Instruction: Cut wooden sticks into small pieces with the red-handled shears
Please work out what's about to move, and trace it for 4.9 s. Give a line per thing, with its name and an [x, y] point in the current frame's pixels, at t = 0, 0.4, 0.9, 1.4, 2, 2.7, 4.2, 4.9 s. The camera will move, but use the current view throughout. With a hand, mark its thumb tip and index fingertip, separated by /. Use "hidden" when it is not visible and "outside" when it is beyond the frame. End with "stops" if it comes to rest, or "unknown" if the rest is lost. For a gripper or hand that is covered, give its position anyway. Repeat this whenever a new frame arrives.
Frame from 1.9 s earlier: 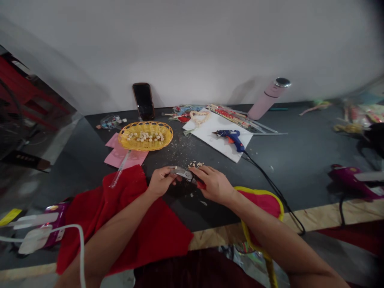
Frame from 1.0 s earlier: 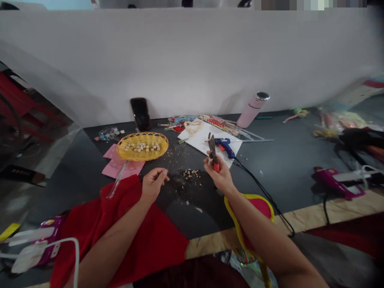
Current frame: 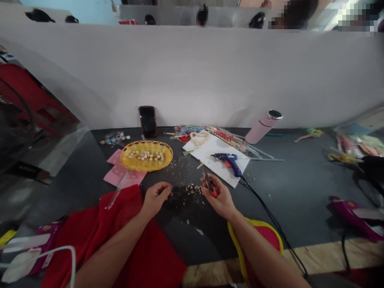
red-handled shears: [209, 185] [189, 181] [186, 186] stops
short wooden stick: [200, 166] [174, 175] [169, 181] [171, 184] [172, 185] [171, 184] [172, 182] [171, 185]
left hand: [170, 187]/[171, 189] [173, 180]/[173, 173] [173, 183]/[173, 179] [173, 183]/[173, 185] [174, 184]/[174, 186] [175, 186]/[174, 181] [175, 184]/[174, 180] [175, 185]/[173, 186]
right hand: [203, 190]/[203, 177] [197, 188]/[192, 173] [195, 192]/[187, 177] [196, 197]/[186, 180] [197, 195]/[187, 182] [196, 195]/[187, 180] [197, 193]/[188, 178] [195, 197]/[186, 179]

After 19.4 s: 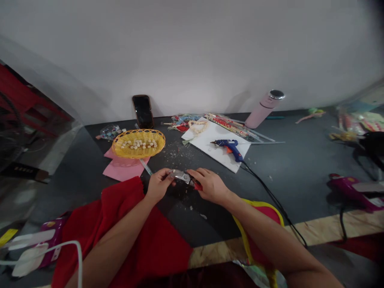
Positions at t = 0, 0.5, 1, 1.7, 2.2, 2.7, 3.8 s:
red-handled shears: [187, 179] [187, 178] [188, 179] [187, 178] [188, 179] [187, 178] [211, 158]
right hand: [198, 185]/[188, 172] [197, 186]/[187, 171] [198, 185]/[188, 172] [198, 186]/[188, 171] [198, 185]/[188, 173] [197, 186]/[188, 171] [204, 167]/[203, 156]

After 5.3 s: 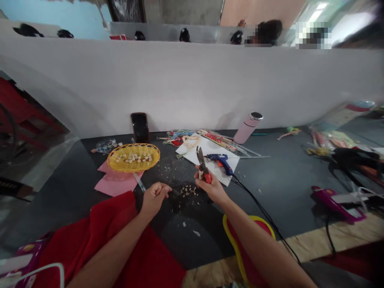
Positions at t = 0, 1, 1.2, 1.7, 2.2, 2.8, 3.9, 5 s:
red-handled shears: [203, 167] [200, 168] [199, 169] [196, 181] [181, 190] stops
short wooden stick: hidden hidden hidden [184, 165] [166, 186] stops
left hand: [167, 187]/[158, 196] [172, 192]/[164, 198] [172, 191]/[169, 191] [170, 189]/[170, 187] [168, 187]/[167, 186] [168, 187]/[167, 189] stops
right hand: [196, 180]/[196, 168] [195, 180]/[193, 175] [194, 186]/[193, 172] [193, 190]/[190, 177] [193, 196]/[185, 181] [191, 199]/[184, 185] [193, 200]/[184, 187] [194, 200]/[184, 188]

